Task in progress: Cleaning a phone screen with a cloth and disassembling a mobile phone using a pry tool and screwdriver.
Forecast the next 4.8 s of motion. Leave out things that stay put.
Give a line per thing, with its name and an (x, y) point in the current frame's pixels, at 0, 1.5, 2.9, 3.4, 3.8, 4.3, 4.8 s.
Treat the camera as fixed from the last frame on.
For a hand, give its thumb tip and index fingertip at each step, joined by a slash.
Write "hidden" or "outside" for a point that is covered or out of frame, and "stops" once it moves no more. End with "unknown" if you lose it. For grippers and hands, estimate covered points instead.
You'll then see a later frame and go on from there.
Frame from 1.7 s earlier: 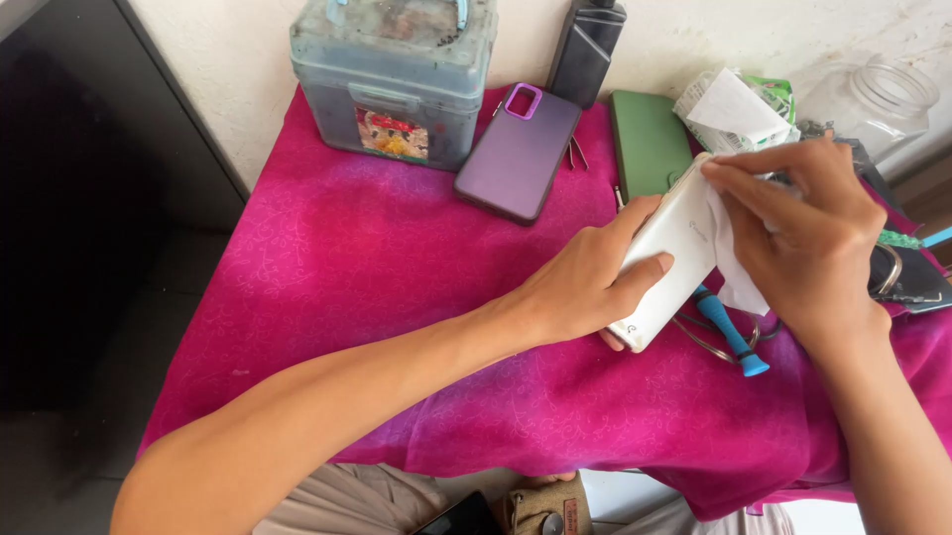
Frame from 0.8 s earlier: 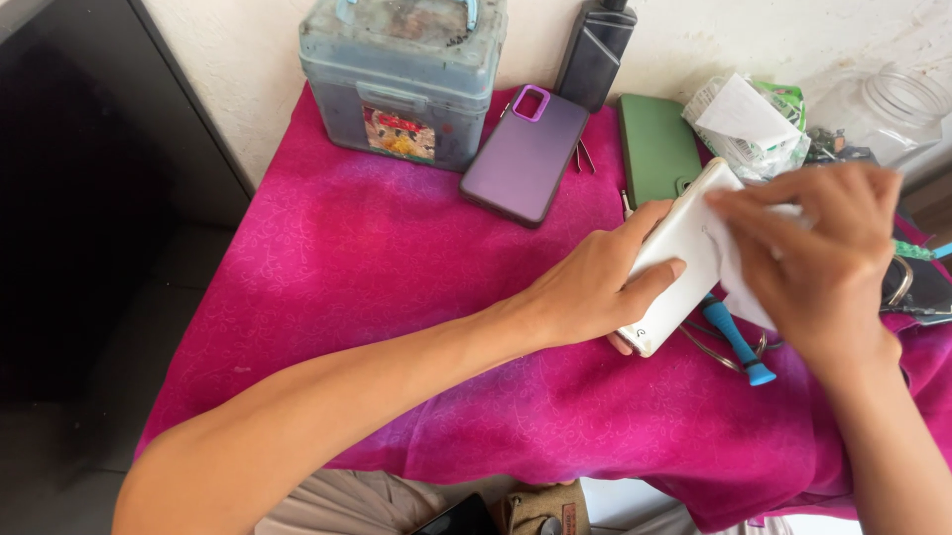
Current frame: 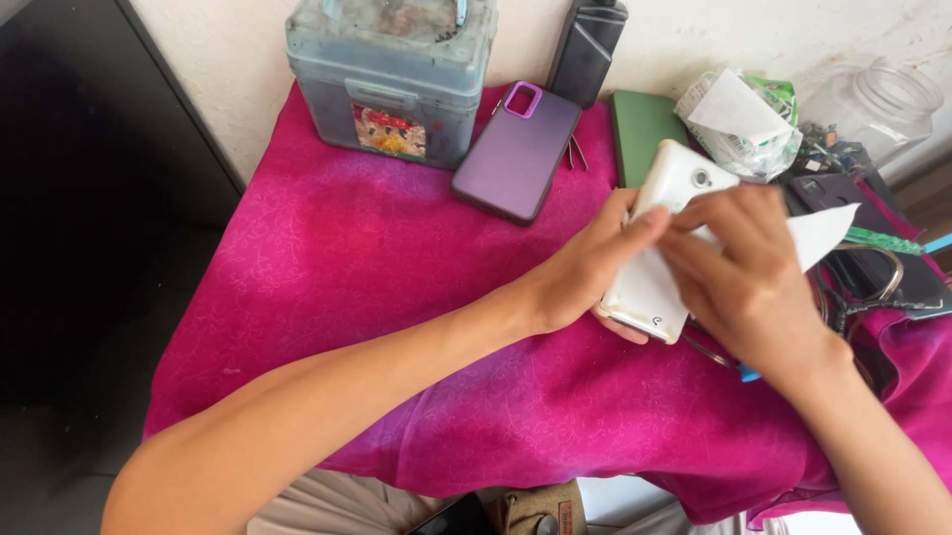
white smartphone: (663, 242) (667, 220) (661, 210) (666, 214) (669, 223) (663, 217) (679, 220)
white tissue cloth: (811, 235) (790, 261) (782, 295) (683, 301) (733, 250) (733, 241) (694, 285)
left hand: (662, 212)/(667, 203) (622, 190)/(648, 183) (614, 195)/(629, 166) (622, 198)/(634, 172) (628, 203)/(642, 170) (617, 197)/(634, 164) (623, 183)/(644, 213)
right hand: (668, 241)/(661, 231) (639, 298)/(623, 269) (626, 317)/(617, 307) (684, 253)/(665, 241) (726, 172)/(719, 175) (733, 171)/(726, 168) (705, 270)/(685, 275)

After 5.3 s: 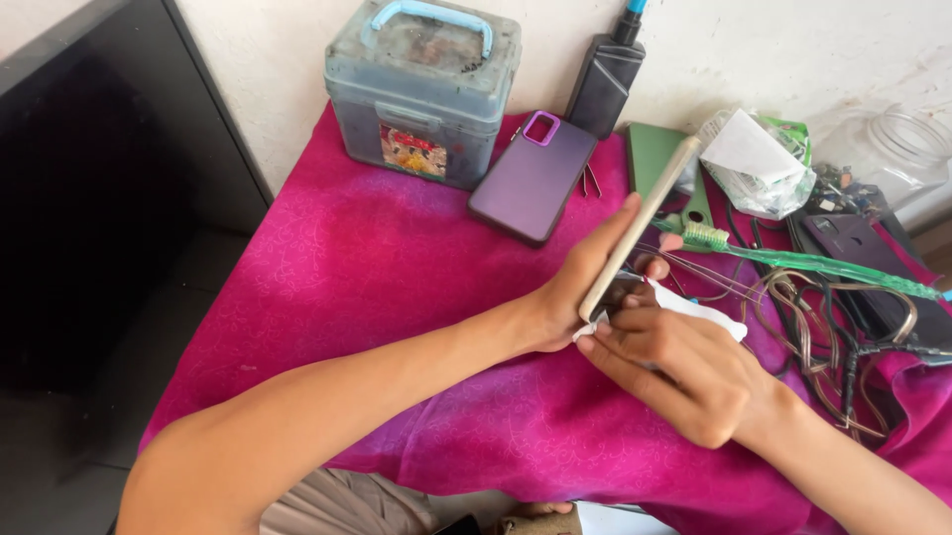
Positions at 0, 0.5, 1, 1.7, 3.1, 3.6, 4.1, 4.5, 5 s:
white smartphone: (643, 230) (662, 278) (666, 277) (661, 248) (654, 246) (667, 278) (675, 287) (671, 264) (657, 264)
white tissue cloth: (687, 309) (685, 308) (735, 290) (688, 305) (788, 329) (713, 306) (753, 307) (833, 320) (791, 326)
left hand: (635, 194)/(675, 248) (669, 230)/(701, 267) (680, 253)/(708, 287) (632, 219)/(649, 207) (626, 196)/(677, 236) (658, 229)/(696, 290) (673, 233)/(704, 303) (652, 219)/(628, 268) (639, 208)/(685, 238)
right hand: (609, 366)/(607, 351) (701, 258)/(675, 249) (768, 203)/(760, 198) (691, 280)/(673, 275) (655, 351)/(632, 334) (723, 254)/(702, 237) (768, 214)/(752, 206) (670, 310)/(654, 307) (637, 314)/(639, 310)

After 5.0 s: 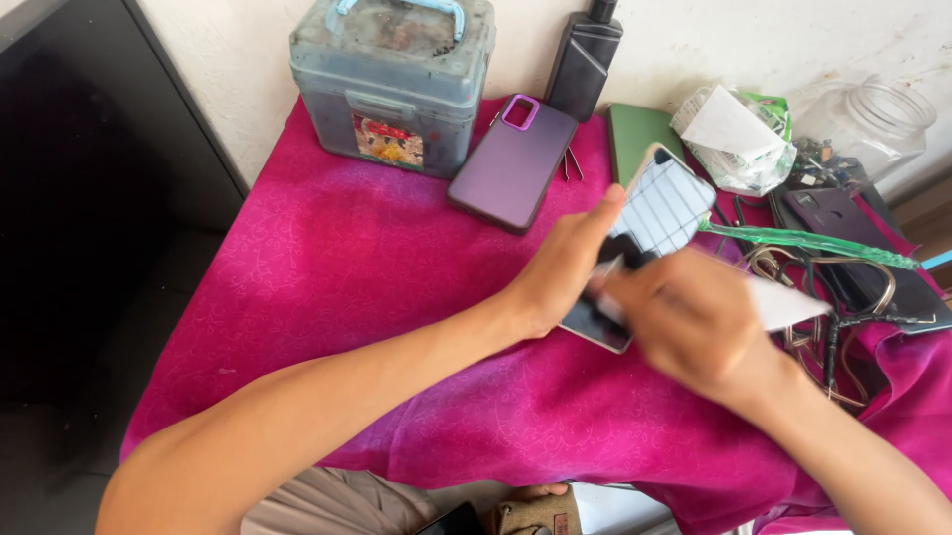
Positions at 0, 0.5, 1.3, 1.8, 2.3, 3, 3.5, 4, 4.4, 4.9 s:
white smartphone: (640, 247) (643, 262) (628, 232) (602, 226) (613, 228) (614, 218) (640, 257) (656, 274) (661, 283) (677, 276)
white tissue cloth: (773, 303) (642, 289) (712, 283) (693, 282) (707, 293) (718, 278) (700, 295) (696, 291) (737, 293) (758, 306)
left hand: (619, 191)/(668, 219) (635, 203)/(645, 273) (591, 180)/(629, 243) (543, 180)/(632, 223) (553, 178)/(649, 210) (589, 171)/(615, 180) (615, 185)/(601, 251) (643, 204)/(621, 263) (649, 213)/(667, 254) (699, 320)/(660, 159)
right hand: (621, 298)/(623, 294) (658, 253)/(629, 252) (613, 347)/(589, 322) (606, 336)/(582, 324) (643, 332)/(626, 318) (677, 353)/(642, 328) (660, 375)/(633, 340) (719, 260)/(708, 266) (758, 226)/(762, 222) (787, 231)/(792, 235)

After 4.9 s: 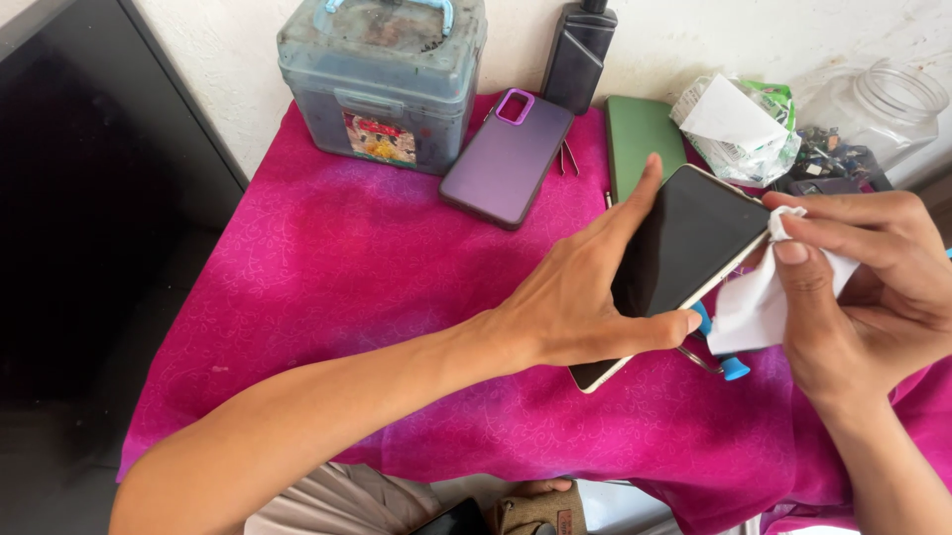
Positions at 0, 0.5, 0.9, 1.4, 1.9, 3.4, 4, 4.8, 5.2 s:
white smartphone: (669, 273) (671, 275) (666, 300) (659, 315) (659, 329) (666, 339) (666, 342) (680, 252) (656, 262)
white tissue cloth: (756, 303) (763, 333) (755, 351) (784, 337) (785, 329) (754, 314) (755, 313) (758, 296) (759, 317)
left hand: (690, 319)/(653, 153) (662, 343)/(686, 157) (659, 375)/(709, 186) (656, 402)/(718, 208) (659, 419)/(728, 235) (707, 360)/(753, 397) (719, 393)/(754, 403) (669, 323)/(682, 190) (631, 321)/(683, 198)
right hand: (785, 226)/(790, 229) (781, 242)/(782, 225) (757, 227)/(754, 218) (759, 244)/(762, 228) (759, 251)/(755, 246) (735, 236)/(741, 221) (748, 222)/(736, 240) (819, 207)/(817, 208) (768, 218)/(770, 224)

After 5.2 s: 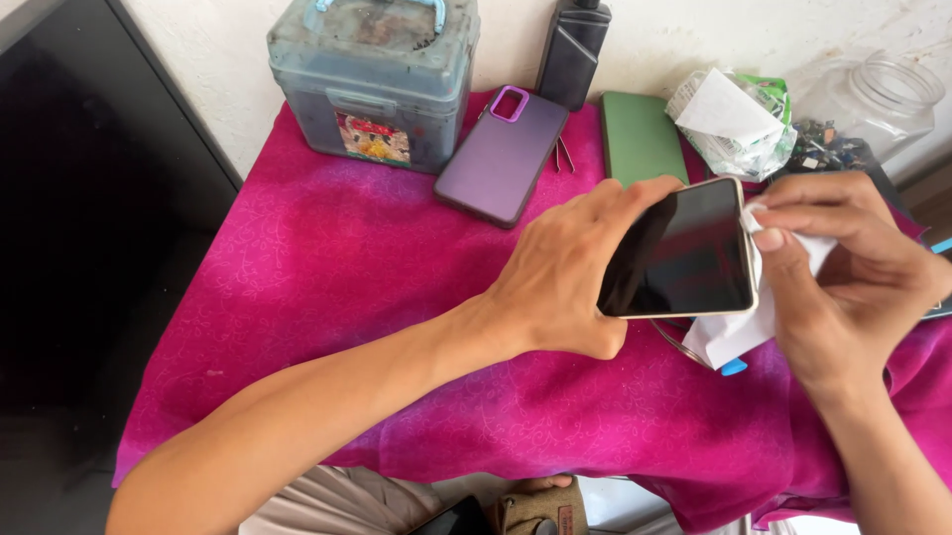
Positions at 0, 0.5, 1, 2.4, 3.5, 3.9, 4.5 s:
white smartphone: (647, 259) (640, 270) (624, 256) (613, 230) (599, 187) (611, 210) (633, 248)
white tissue cloth: (750, 312) (755, 305) (736, 307) (693, 339) (654, 332) (662, 324) (714, 286)
left hand: (622, 318)/(672, 194) (626, 311)/(679, 200) (589, 293)/(671, 194) (658, 205)/(674, 198) (622, 177)/(566, 76) (635, 210)/(574, 102) (648, 267)/(632, 119)
right hand: (758, 213)/(760, 219) (755, 222)/(760, 216) (739, 224)/(748, 217) (691, 306)/(673, 298) (657, 297)/(641, 292) (675, 291)/(649, 286) (722, 198)/(721, 198)

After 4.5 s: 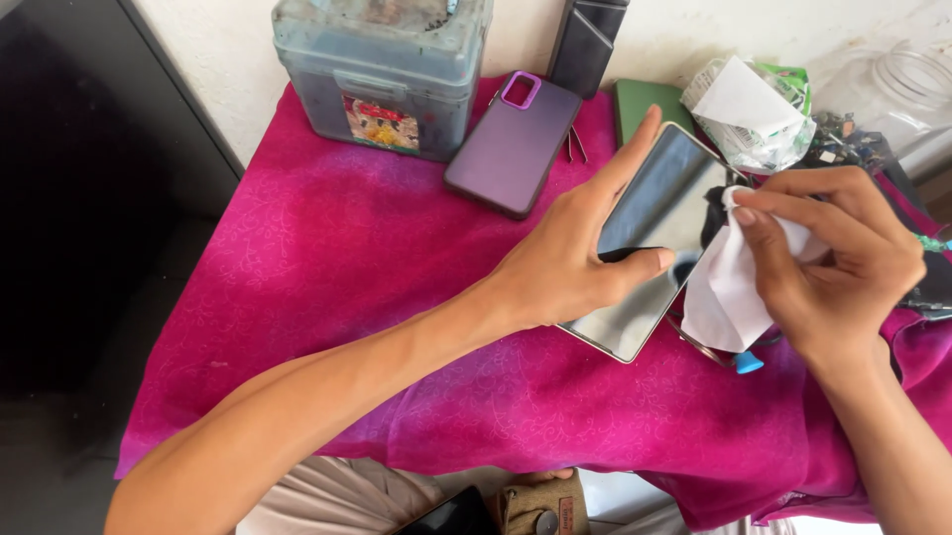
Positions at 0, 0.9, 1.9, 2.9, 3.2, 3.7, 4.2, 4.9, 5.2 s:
white smartphone: (652, 242) (662, 263) (625, 205) (605, 201) (599, 223) (597, 245) (611, 255) (604, 264) (601, 261)
white tissue cloth: (732, 282) (758, 289) (778, 249) (759, 216) stops
blue screwdriver: (752, 366) (752, 366) (752, 366) (752, 366) (713, 335) (859, 299) (843, 137) (828, 150) (792, 169)
left hand: (667, 263)/(655, 109) (665, 290)/(704, 143) (643, 228)/(655, 89) (624, 220)/(637, 88) (619, 240)/(645, 117) (615, 271)/(653, 157) (627, 291)/(659, 168) (616, 291)/(668, 193) (613, 290)/(665, 190)
right hand: (744, 192)/(742, 193) (752, 195)/(759, 189) (700, 259)/(705, 247) (712, 289)/(662, 285) (705, 291)/(661, 277) (780, 301)/(784, 287) (826, 143)/(781, 157) (812, 177)/(778, 186) (803, 189)/(779, 192)

